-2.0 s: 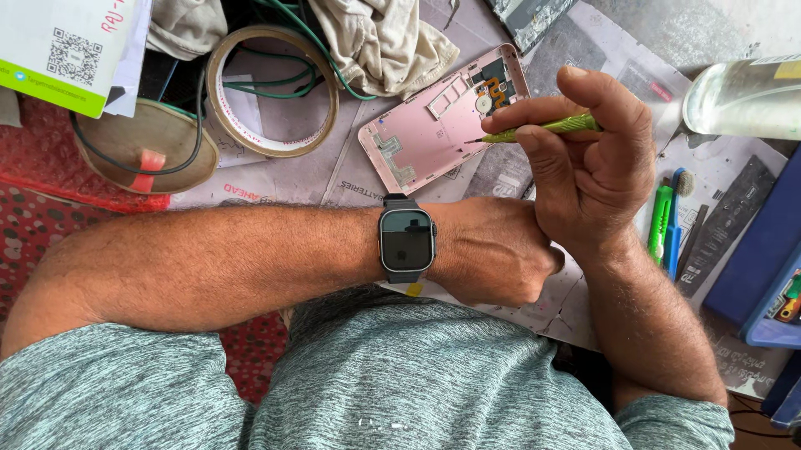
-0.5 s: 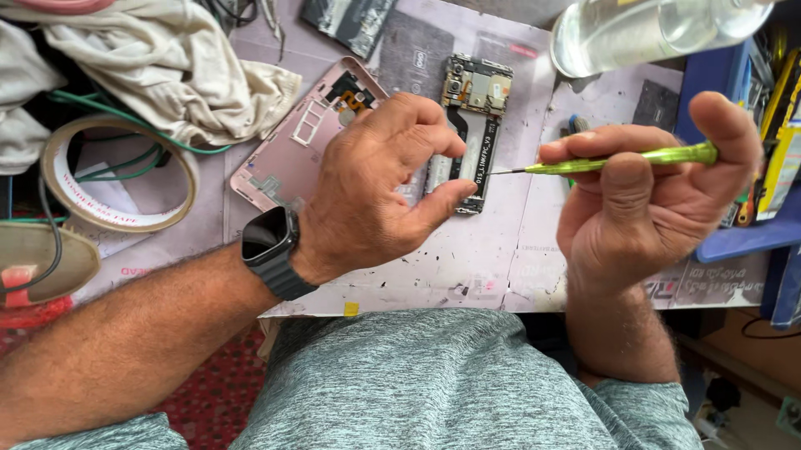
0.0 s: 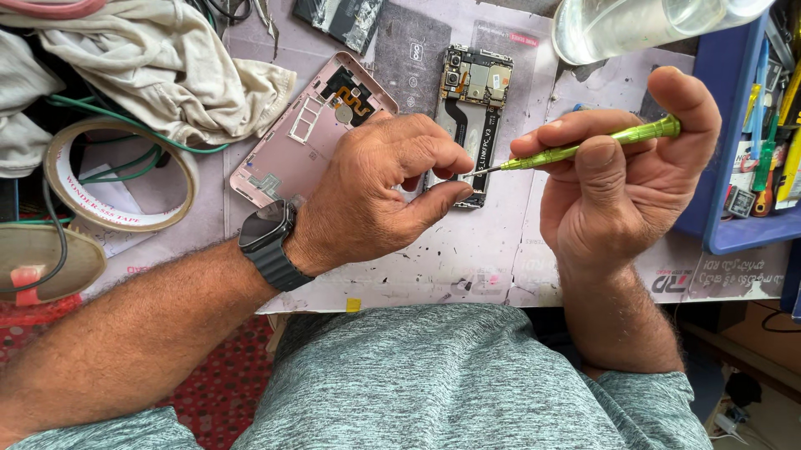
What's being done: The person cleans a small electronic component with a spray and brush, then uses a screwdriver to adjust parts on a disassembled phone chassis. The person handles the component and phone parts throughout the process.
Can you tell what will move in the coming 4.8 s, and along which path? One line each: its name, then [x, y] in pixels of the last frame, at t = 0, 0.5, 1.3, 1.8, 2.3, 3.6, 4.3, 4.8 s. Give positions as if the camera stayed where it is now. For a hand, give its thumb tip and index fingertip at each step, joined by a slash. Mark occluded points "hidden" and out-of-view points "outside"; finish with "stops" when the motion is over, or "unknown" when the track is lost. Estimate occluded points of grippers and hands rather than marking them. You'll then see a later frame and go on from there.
green precision screwdriver: [582, 149] [572, 160] [572, 169] [559, 175] [537, 182] [533, 155] [555, 198] [544, 197]
left hand: [466, 195]/[464, 171] [467, 185]/[455, 179] [465, 187]/[447, 184] [462, 189]/[442, 185] [452, 187]/[439, 188] [444, 162]/[430, 168] [432, 192]/[431, 173] [425, 187]/[426, 174]
right hand: [605, 146]/[662, 74] [585, 168]/[646, 99] [581, 183]/[648, 111] [562, 191]/[624, 123] [532, 190]/[583, 138] [533, 159]/[587, 105] [552, 212]/[614, 166] [532, 206]/[586, 167]

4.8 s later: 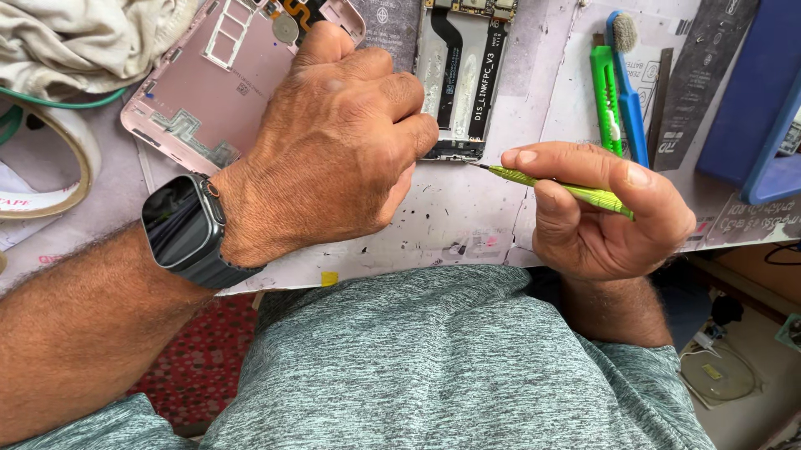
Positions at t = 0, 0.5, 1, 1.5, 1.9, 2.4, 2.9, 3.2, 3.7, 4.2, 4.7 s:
green precision screwdriver: [563, 189] [548, 185] [542, 183] [530, 184] [507, 194] [520, 195] [527, 187] [517, 194] [515, 191] [511, 195] [525, 182]
right hand: [545, 194]/[631, 156] [531, 191]/[606, 154] [525, 189]/[597, 153] [523, 197]/[563, 146] [493, 209]/[523, 181] [512, 207]/[546, 162] [522, 194]/[532, 156] [505, 221]/[542, 174] [513, 215]/[548, 164] [507, 220]/[543, 173] [536, 192]/[561, 143]

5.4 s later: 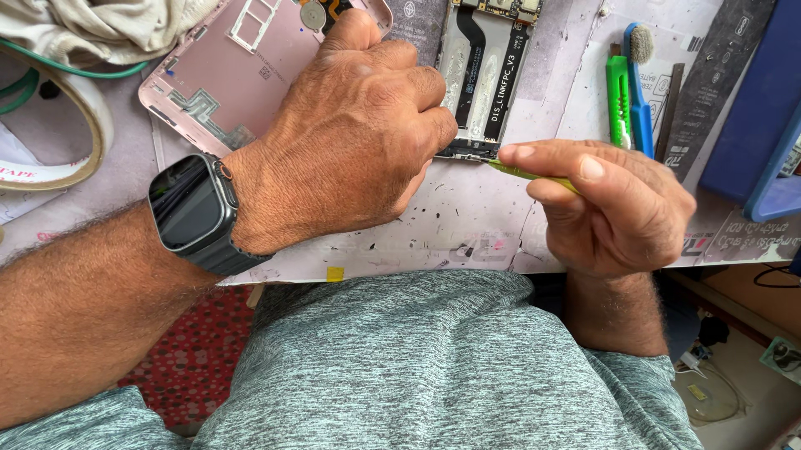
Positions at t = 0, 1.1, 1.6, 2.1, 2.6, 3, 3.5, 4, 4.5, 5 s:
green precision screwdriver: [548, 179] [543, 178] [537, 177] [554, 173] [536, 196] [493, 131] [146, 75] [81, 19] outside [661, 94]
left hand: [425, 144]/[425, 135] [426, 143]/[425, 132] [423, 145]/[422, 134] [412, 157]/[410, 146] [414, 160]/[414, 150] [428, 152]/[408, 156] [441, 238]/[432, 222] [444, 256]/[427, 234] [434, 251]/[429, 232] [480, 142]/[472, 103]
right hand: [542, 196]/[587, 153] [531, 194]/[583, 150] [531, 195]/[573, 152] [544, 184]/[615, 129] [546, 194]/[598, 160] [537, 157]/[639, 26] [159, 55]/outside [92, 34]/outside outside [709, 115]/outside

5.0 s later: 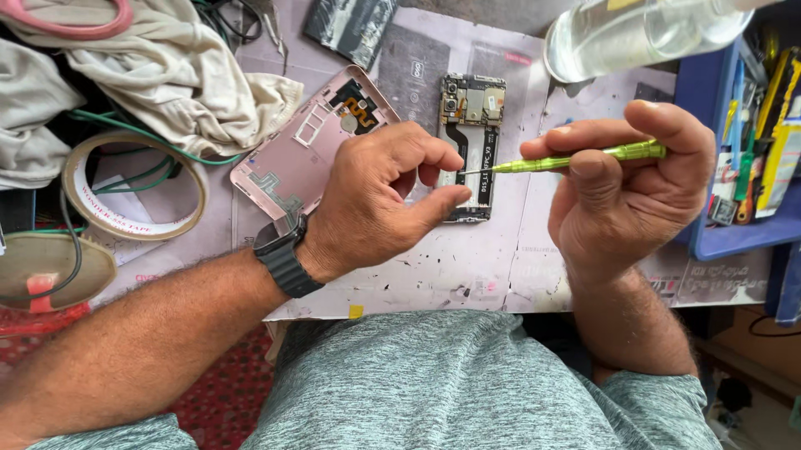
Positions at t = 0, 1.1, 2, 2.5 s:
green precision screwdriver: [569, 160] [560, 194] [554, 194] [557, 206]
left hand: [465, 197]/[456, 172] [458, 195]/[448, 191] [456, 197]/[446, 194] [452, 207]/[442, 190]
right hand: [597, 170]/[632, 117] [575, 208]/[617, 155] [563, 207]/[603, 156] [570, 223]/[611, 175]

